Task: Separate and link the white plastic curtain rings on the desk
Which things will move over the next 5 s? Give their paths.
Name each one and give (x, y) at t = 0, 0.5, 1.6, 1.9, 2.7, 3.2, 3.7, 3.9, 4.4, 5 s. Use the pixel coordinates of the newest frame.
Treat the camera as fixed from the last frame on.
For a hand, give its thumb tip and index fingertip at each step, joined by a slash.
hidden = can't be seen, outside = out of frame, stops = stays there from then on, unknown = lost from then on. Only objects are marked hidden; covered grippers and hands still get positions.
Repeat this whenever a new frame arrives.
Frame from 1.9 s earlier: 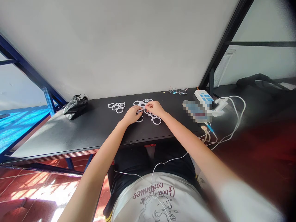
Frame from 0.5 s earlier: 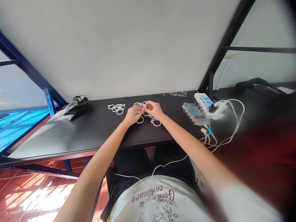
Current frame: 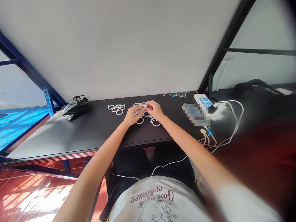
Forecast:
white plastic curtain ring with clip: (142, 110) (142, 108) (142, 107) (142, 107) (141, 107) (119, 108) hidden hidden hidden hidden
left hand: (145, 111)/(145, 111) (142, 110)/(142, 108) (144, 108)/(144, 105) (145, 109)/(144, 106) (143, 107)/(142, 107) (125, 109)/(125, 105) (141, 115)/(142, 114) (141, 115)/(142, 114) (143, 108)/(141, 110) (144, 109)/(144, 114)

